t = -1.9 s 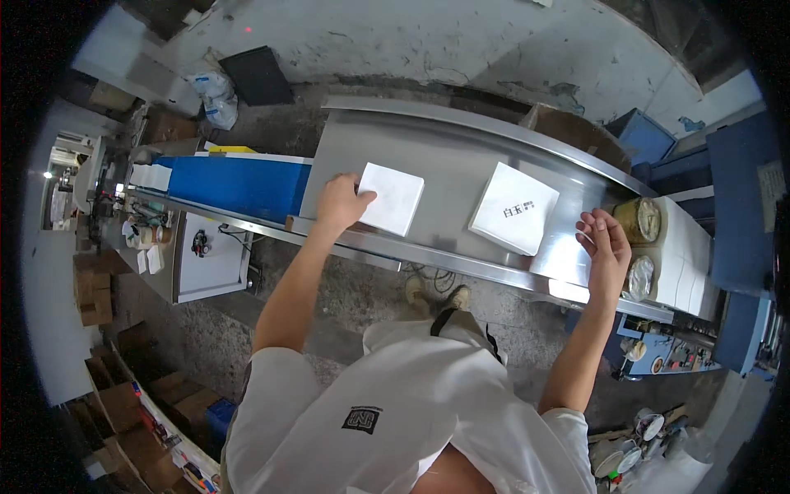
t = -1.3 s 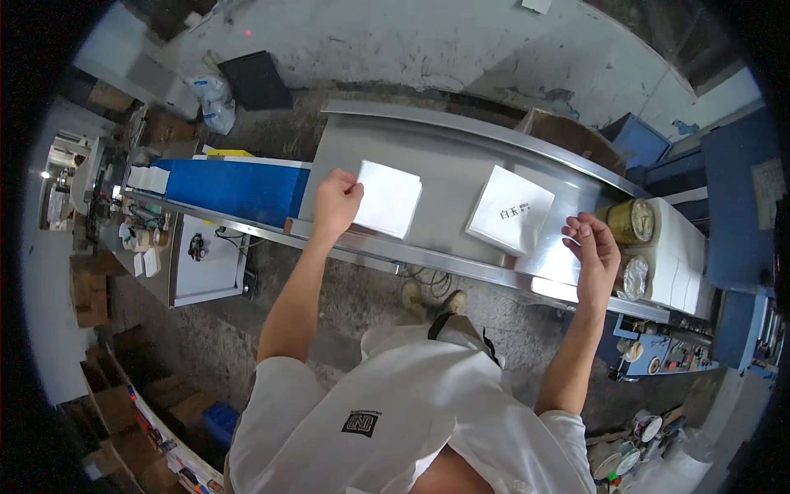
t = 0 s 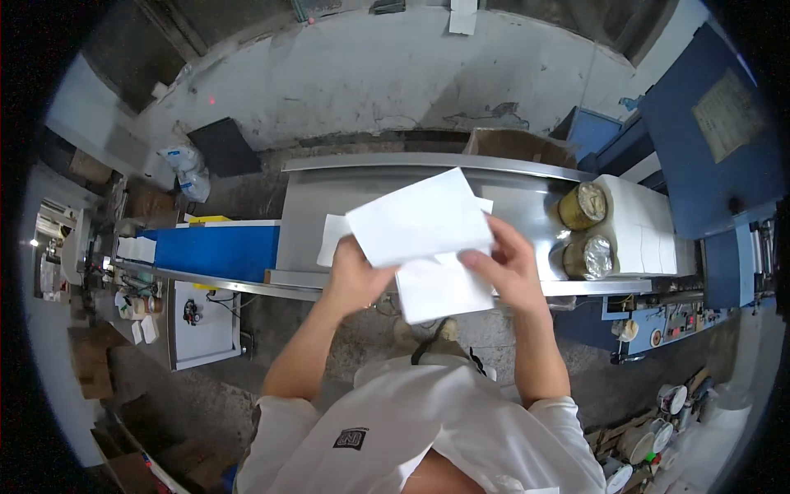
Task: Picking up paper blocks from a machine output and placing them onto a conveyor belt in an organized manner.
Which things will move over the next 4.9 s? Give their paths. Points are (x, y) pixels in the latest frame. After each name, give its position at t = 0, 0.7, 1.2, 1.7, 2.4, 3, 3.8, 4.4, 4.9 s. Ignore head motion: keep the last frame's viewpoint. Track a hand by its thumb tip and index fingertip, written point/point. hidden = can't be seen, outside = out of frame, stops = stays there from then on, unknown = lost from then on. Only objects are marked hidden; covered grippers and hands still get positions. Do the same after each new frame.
tall printed napkin stack: (483, 206) (483, 206) (463, 221) (463, 223) (464, 223) (464, 227) (469, 219) (464, 219) (458, 213)
thin bunch of printed napkins: (426, 241) (437, 257) (454, 232) hidden hidden hidden hidden hidden hidden
left hand: (399, 258)/(409, 237) (412, 235)/(417, 207) (436, 211)/(433, 194) (436, 192)/(429, 194) (450, 204)/(446, 211) (447, 217)/(442, 210) (450, 260)/(433, 206) (443, 253)/(422, 208) (448, 234)/(429, 204)
right hand: (469, 258)/(472, 215) (461, 256)/(454, 245) (484, 231)/(494, 212) (491, 219)/(510, 205) (475, 213)/(509, 200) (465, 207)/(468, 195) (471, 206)/(477, 191) (474, 223)/(478, 216) (476, 198)/(479, 194)

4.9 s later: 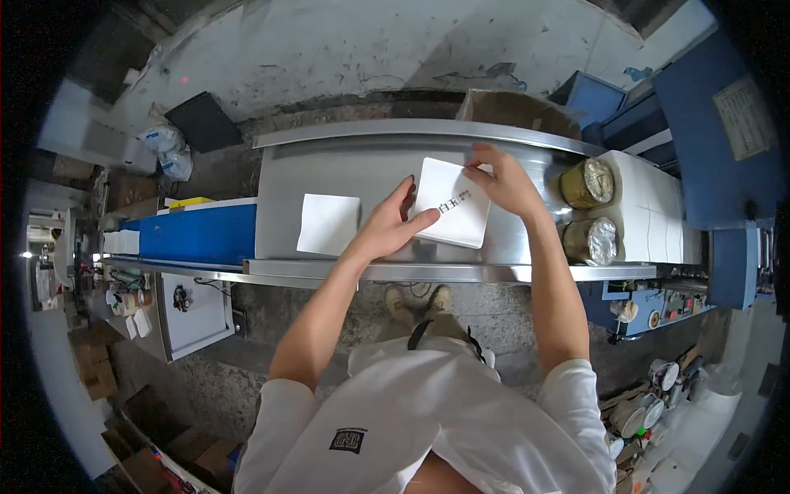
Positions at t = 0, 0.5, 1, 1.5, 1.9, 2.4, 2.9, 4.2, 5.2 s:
tall printed napkin stack: (452, 204) (451, 205) (453, 207) (451, 217) (425, 252) (345, 244) (251, 245) (137, 242) (131, 254)
left hand: (439, 216)/(417, 179) (444, 179)/(424, 179) (443, 189)/(436, 201) (431, 198)/(427, 190) (401, 238)/(393, 215) (202, 288)/(242, 256) (191, 322)/(182, 270) (165, 341)/(172, 344) (173, 324)/(181, 331)
right hand: (472, 173)/(475, 168) (470, 177)/(471, 157) (479, 206)/(479, 193) (521, 202)/(495, 198) (448, 247)/(447, 214) (355, 244)/(338, 224) (246, 251)/(260, 234) (132, 239)/(144, 225) (131, 249)/(125, 236)

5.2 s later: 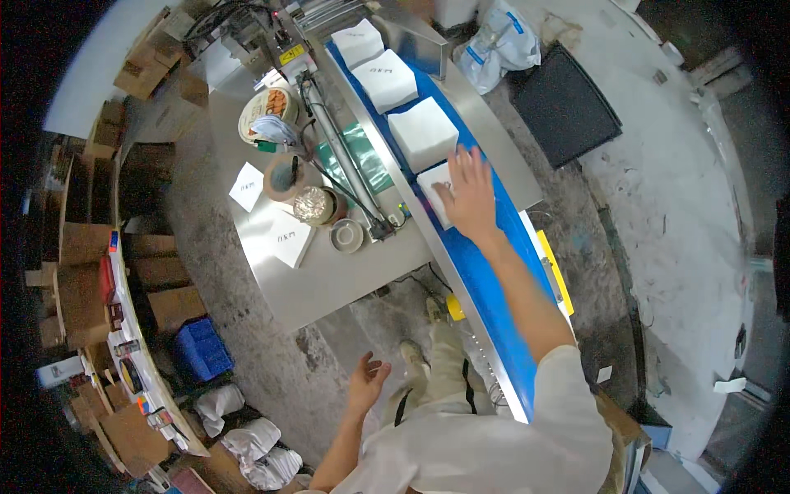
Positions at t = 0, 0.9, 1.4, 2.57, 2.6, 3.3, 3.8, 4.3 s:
tall printed napkin stack: (439, 193) (463, 189) stops
short white napkin stack: hidden hidden hidden (586, 454) (582, 453) (353, 370) (328, 295) (287, 236)
left hand: (390, 365)/(373, 353) (388, 365)/(372, 352) (410, 383)/(402, 365) (579, 457)/(582, 444) (574, 455)/(578, 439) (348, 363)/(363, 354) (301, 296)/(319, 288) (282, 262)/(297, 265)
right hand: (448, 183)/(466, 152) (406, 144)/(419, 116) (530, 279)/(531, 263) (583, 466)/(596, 454) (582, 467)/(595, 452) (391, 401)/(366, 388) (395, 341)/(400, 326) (428, 388)/(434, 376)

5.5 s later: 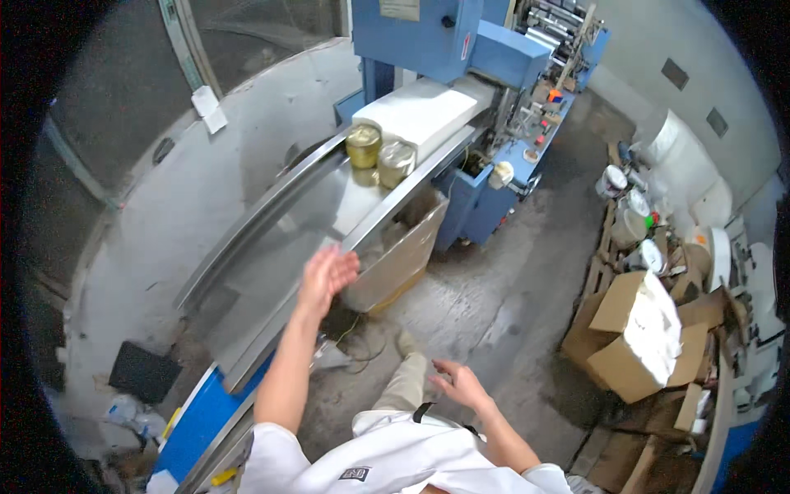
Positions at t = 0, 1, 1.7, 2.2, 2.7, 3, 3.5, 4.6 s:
tape-wrapped cylindrical weight: (396, 163) (387, 168) (488, 168) (441, 170) (448, 161) (453, 157) (489, 146) (462, 140)
white napkin block: hidden (406, 138) (398, 144) (380, 170) (267, 284) (256, 272) stops
white napkin block: hidden (421, 139) (421, 139) (421, 139) (421, 139) (421, 139) (415, 136) (307, 242)
left hand: (337, 251)/(345, 248) (330, 196)/(331, 209) (413, 138)/(373, 144) (369, 177)/(353, 172) (258, 291)/(256, 293) (326, 213)/(319, 217) (433, 121)/(395, 128) (294, 242)/(278, 248)
right hand: (436, 379)/(441, 363) (407, 177)/(372, 161) (501, 137)/(477, 151) (452, 130)/(424, 150) (452, 126)/(434, 139) (458, 120)/(436, 139) (499, 116)/(471, 132) (471, 111)/(449, 124)

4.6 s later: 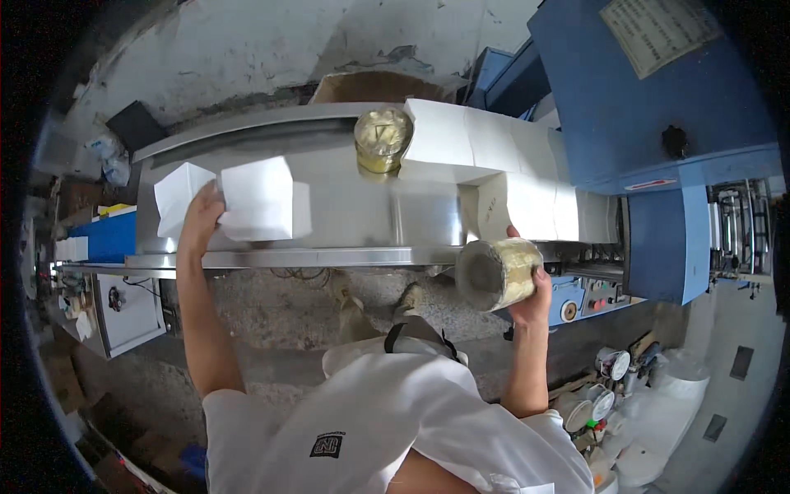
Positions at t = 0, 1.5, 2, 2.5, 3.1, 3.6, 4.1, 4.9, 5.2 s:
tape-wrapped cylindrical weight: (499, 273) (527, 277) (502, 207) (508, 213) stops
white napkin block: (516, 207) (472, 202) (347, 202) (378, 316) (188, 372) (86, 375) (98, 375) (75, 261) (87, 249)
left hand: (227, 204)/(223, 187) (449, 213)/(444, 183) (313, 235)/(329, 202) (330, 299)/(372, 277) (209, 347)/(248, 372) (105, 364)/(102, 358) (101, 370)/(101, 348) (86, 318)/(93, 317) (104, 315)/(112, 316)
right hand: (542, 270)/(515, 234) (563, 282)/(544, 242) (502, 220)/(528, 185) (466, 293)/(427, 275) outside/(266, 428) (154, 447)/(143, 414) (92, 350)/(102, 338) (79, 254)/(87, 241) (92, 243)/(100, 234)

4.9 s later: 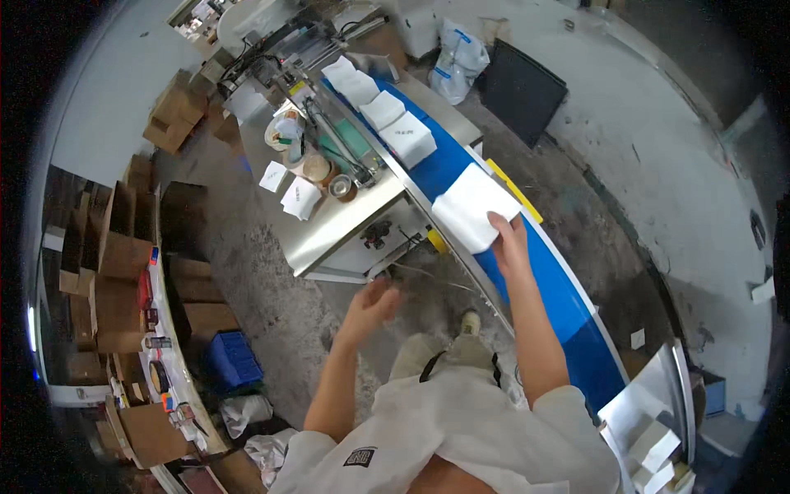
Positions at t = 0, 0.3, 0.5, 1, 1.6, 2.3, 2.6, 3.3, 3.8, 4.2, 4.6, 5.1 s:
white napkin block: (653, 445) (653, 445) (653, 445) (653, 445) (653, 445) (638, 407) (624, 384) (476, 208) (484, 211) stops
white napkin block: (654, 477) (654, 477) (654, 477) (654, 477) (654, 477) (650, 436) (643, 429) (643, 429) (643, 429) (643, 429) (647, 434) (638, 411)
white napkin block: (476, 207) (449, 165) stops
left hand: (397, 291)/(391, 277) (413, 298)/(406, 291) (414, 287)/(410, 281) (421, 261)/(425, 252) (620, 362)/(611, 350) (640, 386)/(630, 384) (624, 368)/(621, 360) (482, 197)/(482, 200) (486, 187)/(475, 173) (608, 352)/(607, 339) (637, 426)/(625, 420) (644, 396)/(624, 359)
right hand: (495, 214)/(504, 202) (465, 174)/(474, 172) (458, 173)/(470, 172) (493, 186)/(491, 192) (671, 489)/(671, 492) (660, 441)/(658, 436) (666, 435)/(676, 433) (491, 211)/(498, 212) (533, 266)/(539, 256) (663, 446)/(665, 449) (660, 441)/(659, 434) (651, 431)/(661, 425)

